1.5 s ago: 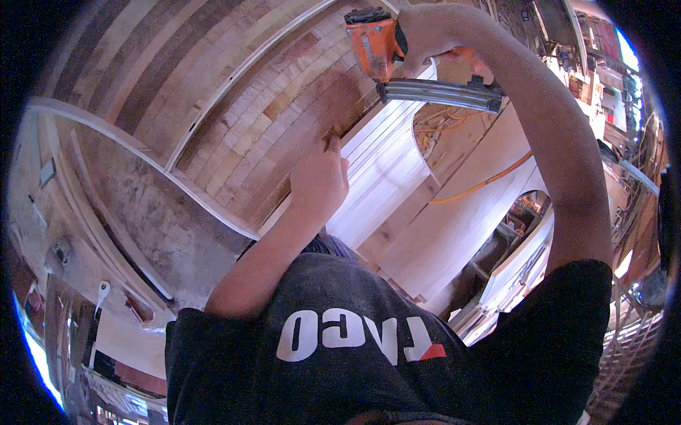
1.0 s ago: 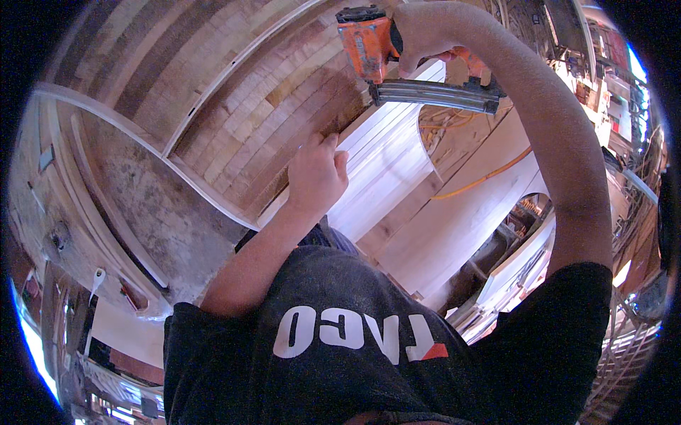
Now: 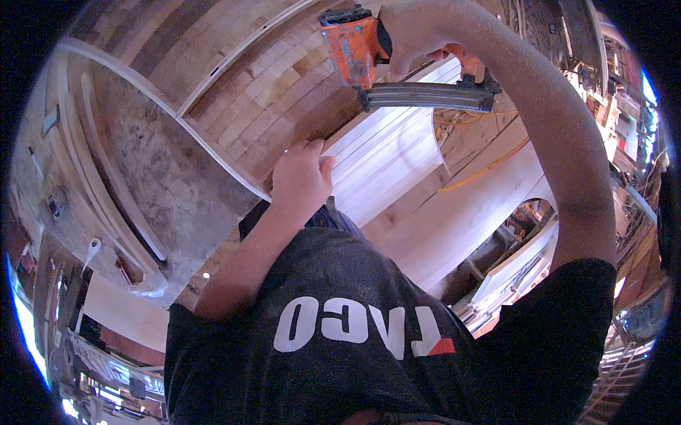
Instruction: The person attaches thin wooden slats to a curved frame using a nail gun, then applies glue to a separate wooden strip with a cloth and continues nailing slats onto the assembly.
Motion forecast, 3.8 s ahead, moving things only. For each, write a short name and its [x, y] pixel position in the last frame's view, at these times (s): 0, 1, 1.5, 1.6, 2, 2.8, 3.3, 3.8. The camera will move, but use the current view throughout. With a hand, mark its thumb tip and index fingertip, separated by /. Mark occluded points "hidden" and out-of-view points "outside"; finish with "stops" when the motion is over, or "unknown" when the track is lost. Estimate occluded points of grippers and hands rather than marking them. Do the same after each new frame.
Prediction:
orange pneumatic nail gun: [394, 66] [472, 227] [379, 311] [366, 314] [345, 306] [268, 250] [265, 224] [265, 221]
left hand: [332, 161]/[319, 147] [285, 177]/[279, 164] [265, 164]/[274, 145] [264, 165]/[273, 145] [274, 171]/[282, 155] [287, 160]/[287, 146] stops
right hand: [408, 80]/[414, 54] [467, 232]/[478, 224] [380, 307]/[387, 304] [365, 313]/[371, 312] [347, 305]/[350, 297] [257, 267]/[273, 244] [255, 232]/[264, 215] [255, 229]/[265, 212]

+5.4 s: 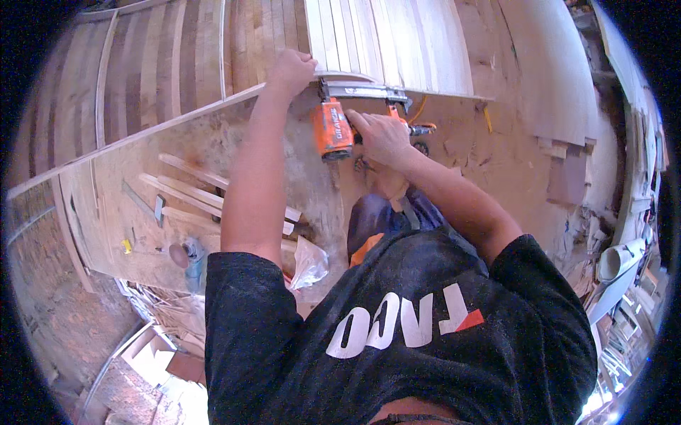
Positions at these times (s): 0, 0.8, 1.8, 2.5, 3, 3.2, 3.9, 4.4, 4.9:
orange pneumatic nail gun: [360, 119] [596, 31] [276, 39] [275, 26] [266, 6] outside outside outside [281, 54]
left hand: [316, 61]/[310, 65] [281, 80]/[250, 79] [304, 106]/[268, 80] [303, 103]/[267, 80] [303, 104]/[269, 80] [297, 109]/[267, 81] [297, 110]/[268, 81] [297, 107]/[265, 83] [275, 264]/[270, 265]
right hand: [361, 133]/[350, 110] [584, 26]/[591, 21] [284, 40]/[262, 27] [280, 16]/[260, 12] [272, 4]/outside outside outside outside [301, 37]/[264, 41]

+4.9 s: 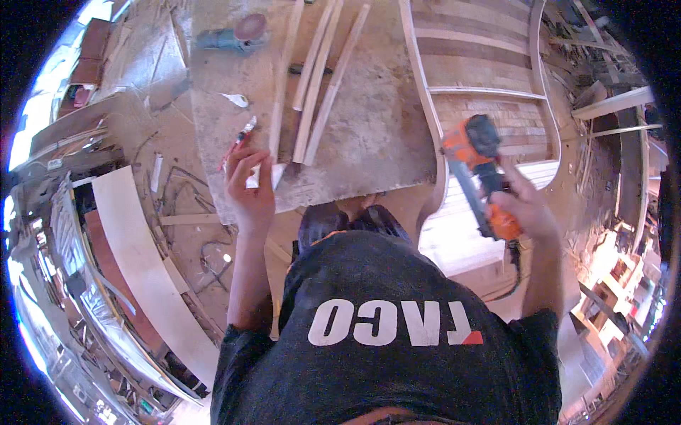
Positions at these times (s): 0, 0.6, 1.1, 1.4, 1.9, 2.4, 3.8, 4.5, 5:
orange pneumatic nail gun: [481, 175] [377, 131] [370, 134] stops
thin wooden slat: [335, 83] [335, 83] [332, 84] [328, 102] [160, 225] [172, 252] [179, 210] [175, 213] [181, 209]
white plastic glue bag: [272, 176] [272, 176] [272, 176] [272, 176] [272, 176] [238, 168] [251, 251] [253, 244] [261, 240]
left hand: [271, 159]/[269, 154] [204, 178]/[199, 175] [194, 177]/[189, 170] [228, 162]/[232, 156] [124, 225]/[134, 199] [169, 239]/[171, 232] [186, 207]/[192, 193] [184, 210]/[190, 193] [192, 206]/[197, 190]
right hand: [493, 195]/[488, 152] [365, 143]/[368, 116] [325, 134]/[330, 137] [327, 176]/[323, 164] [277, 204]/[278, 196] [245, 165]/[246, 151] [229, 230]/[240, 217] [226, 220]/[238, 210] [235, 215]/[247, 206]

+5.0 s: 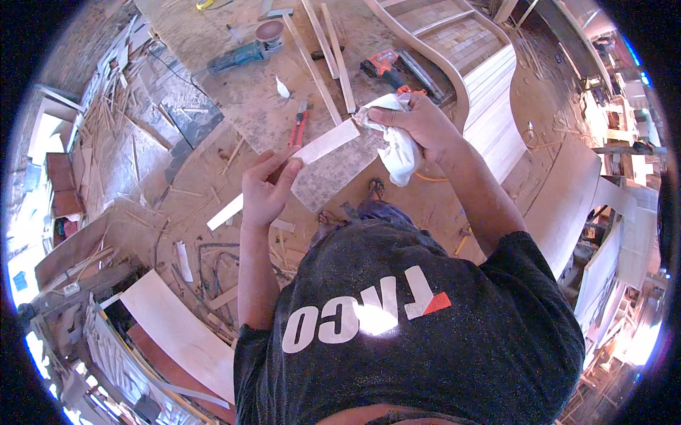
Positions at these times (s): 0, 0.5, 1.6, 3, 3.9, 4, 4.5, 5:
thin wooden slat: [285, 171] [286, 170] [261, 190] [215, 147] [207, 162] [210, 164] [206, 171] [203, 174]
white plastic glue bag: [395, 139] [394, 141] [304, 109] [289, 184] [322, 204] [329, 207] [315, 179] [316, 179]
left hand: [297, 163]/[295, 148] [299, 162]/[297, 148] [252, 156]/[267, 152] [176, 115]/[199, 115] [126, 131]/[142, 125] [124, 136]/[139, 128] [138, 186]/[141, 178] [143, 193]/[143, 184]
right hand: [371, 114]/[370, 115] [370, 116]/[370, 117] [275, 81]/[281, 76] [256, 185]/[260, 171] [296, 215]/[298, 203] [302, 216]/[303, 204] [288, 179]/[289, 168] [283, 181]/[284, 168]

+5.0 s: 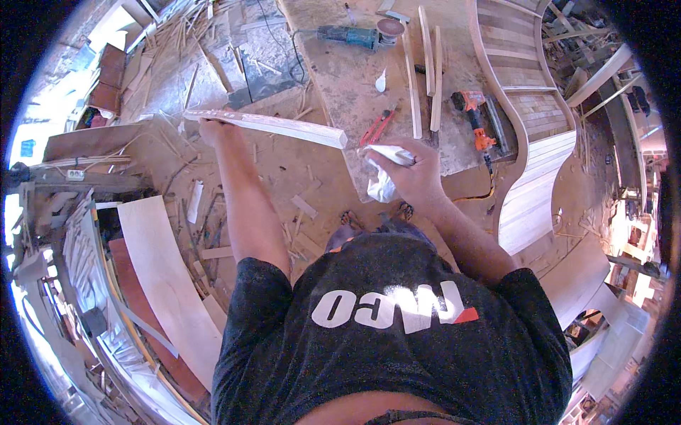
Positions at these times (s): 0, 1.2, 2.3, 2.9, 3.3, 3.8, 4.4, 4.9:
orange pneumatic nail gun: [479, 119] [480, 111] [570, 265] [569, 254] [569, 255] [596, 263] [600, 173] [579, 144]
thin wooden slat: [266, 123] [221, 183] [535, 123] [534, 127] [539, 127] [538, 128] [551, 133] [549, 133]
white plastic glue bag: [384, 172] [397, 149] stops
left hand: [199, 113]/[204, 104] [199, 139]/[183, 132] [560, 116]/[556, 111] [556, 125]/[553, 121] [559, 123]/[555, 119] [558, 128]/[552, 123] [565, 130]/[558, 128] [561, 133]/[556, 127]
right hand: [369, 157]/[373, 147] [465, 126]/[473, 115] [564, 281]/[570, 271] [565, 267]/[567, 262] [565, 269]/[568, 263] [594, 266]/[598, 266] [601, 164]/[602, 166] [577, 139]/[580, 143]

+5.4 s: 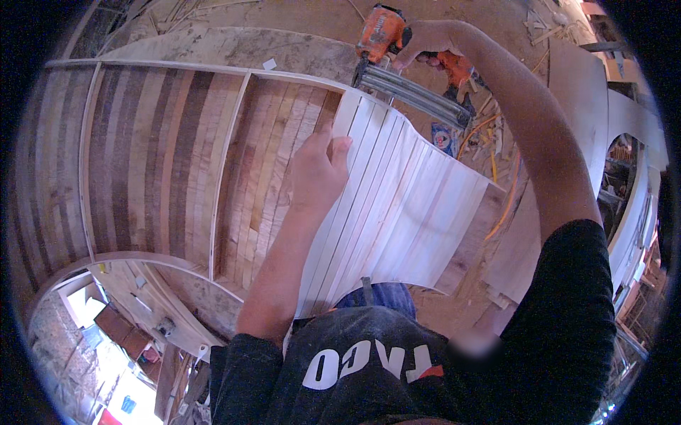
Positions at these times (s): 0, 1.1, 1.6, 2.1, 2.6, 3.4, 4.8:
orange pneumatic nail gun: [410, 66] [467, 113] [505, 249] [468, 339] [444, 359] [444, 357] [417, 363]
thin wooden slat: [319, 202] [313, 219] [294, 248] [296, 260] [295, 260] [292, 255] [298, 243]
left hand: [348, 143]/[333, 127] [333, 156]/[303, 140] [282, 309]/[276, 291] [288, 304]/[285, 286] [287, 294]/[282, 280] [286, 288]/[279, 276] [287, 285]/[268, 287]
right hand: [397, 67]/[411, 61] [463, 91]/[462, 76] [513, 240]/[514, 235] [475, 335]/[478, 330] [449, 359]/[453, 352] [447, 359]/[450, 353] [427, 370]/[427, 356]

